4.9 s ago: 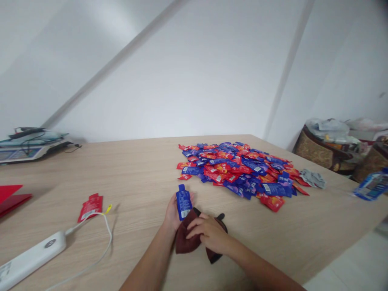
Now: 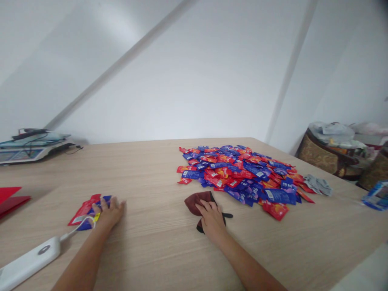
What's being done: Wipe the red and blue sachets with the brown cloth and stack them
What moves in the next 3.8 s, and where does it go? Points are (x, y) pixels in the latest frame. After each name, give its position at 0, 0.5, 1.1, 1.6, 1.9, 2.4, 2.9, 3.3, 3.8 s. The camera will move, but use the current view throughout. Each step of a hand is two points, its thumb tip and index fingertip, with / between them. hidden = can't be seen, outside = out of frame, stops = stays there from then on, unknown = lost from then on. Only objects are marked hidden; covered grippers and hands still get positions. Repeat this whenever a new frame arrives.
brown cloth: (200, 205) (200, 205) (206, 198) (200, 203) (199, 205) (190, 198) (197, 242) (191, 203) (204, 219)
blue sachet: (105, 217) (74, 222) stops
red sachet: (185, 181) (185, 181) (181, 186) (164, 217) (162, 216) (190, 219) (191, 210) (189, 221) (190, 216)
red sachet: (74, 216) (63, 217) stops
right hand: (205, 219)/(196, 205) (205, 218)/(196, 204) (211, 207)/(206, 195) (207, 212)/(198, 199) (204, 213)/(196, 200) (194, 210)/(187, 195) (211, 237)/(195, 241) (195, 220)/(186, 205) (209, 221)/(202, 218)

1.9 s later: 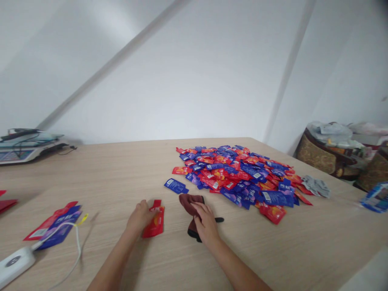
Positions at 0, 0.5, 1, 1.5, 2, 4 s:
brown cloth: (193, 209) (184, 201) (190, 248) (186, 206) (197, 223) (185, 239)
red sachet: (155, 220) (184, 224) (185, 213) (182, 225) (184, 220) hidden
left hand: (158, 207)/(150, 205) (189, 203)/(194, 202) (186, 200)/(193, 200) (181, 199)/(192, 199) (184, 199)/(192, 201) unknown
right hand: (198, 216)/(190, 203) (188, 213)/(181, 198) (204, 243)/(188, 247) (188, 225)/(180, 208) (202, 226)/(196, 223) (199, 247)/(181, 245)

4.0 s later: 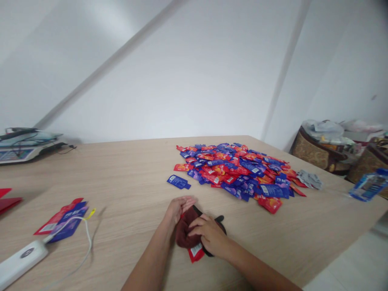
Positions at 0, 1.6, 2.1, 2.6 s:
brown cloth: (190, 229) (191, 189) (192, 222) (186, 199)
red sachet: hidden (186, 204) (183, 196) hidden
right hand: (203, 235)/(186, 234) (195, 196)/(187, 186) (199, 218)/(193, 219) (184, 209)/(181, 196)

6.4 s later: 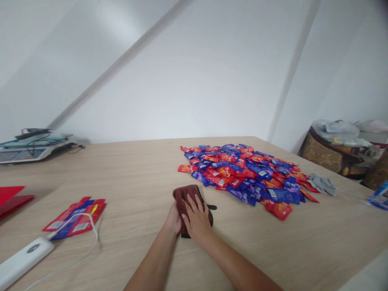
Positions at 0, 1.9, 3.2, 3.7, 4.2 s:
brown cloth: (189, 203) (189, 223) (192, 193) (190, 197) (186, 204)
blue sachet: hidden (185, 200) (184, 210) (184, 214) hidden
right hand: (185, 214)/(183, 200) (200, 229)/(185, 228) (196, 209)/(188, 197) (194, 208)/(188, 197) (192, 219)/(184, 204)

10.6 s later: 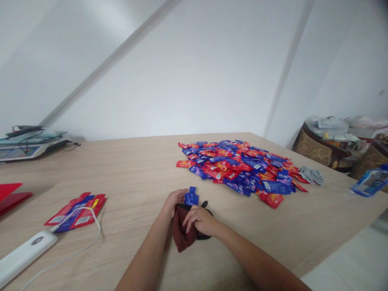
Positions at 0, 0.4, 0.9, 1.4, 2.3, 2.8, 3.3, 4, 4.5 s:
brown cloth: (185, 228) (186, 203) (199, 211) (181, 199) (197, 195) (196, 195) (199, 191) (207, 186) (204, 187)
blue sachet: (191, 200) (187, 211) (179, 201) (171, 197) (159, 189) (141, 194) (101, 206) stops
red sachet: (184, 164) (184, 164) (184, 164) (184, 164) (184, 164) (184, 164) (184, 164) (185, 168) (193, 198)
left hand: (187, 192)/(189, 190) (187, 196)/(186, 194) (180, 193)/(180, 189) unknown
right hand: (195, 223)/(185, 234) (199, 209)/(185, 208) (205, 210)/(200, 211) (187, 215)/(179, 198) (205, 203)/(196, 193) (204, 204)/(195, 194) (206, 198)/(200, 188) (212, 191)/(210, 182) (210, 194)/(205, 184)

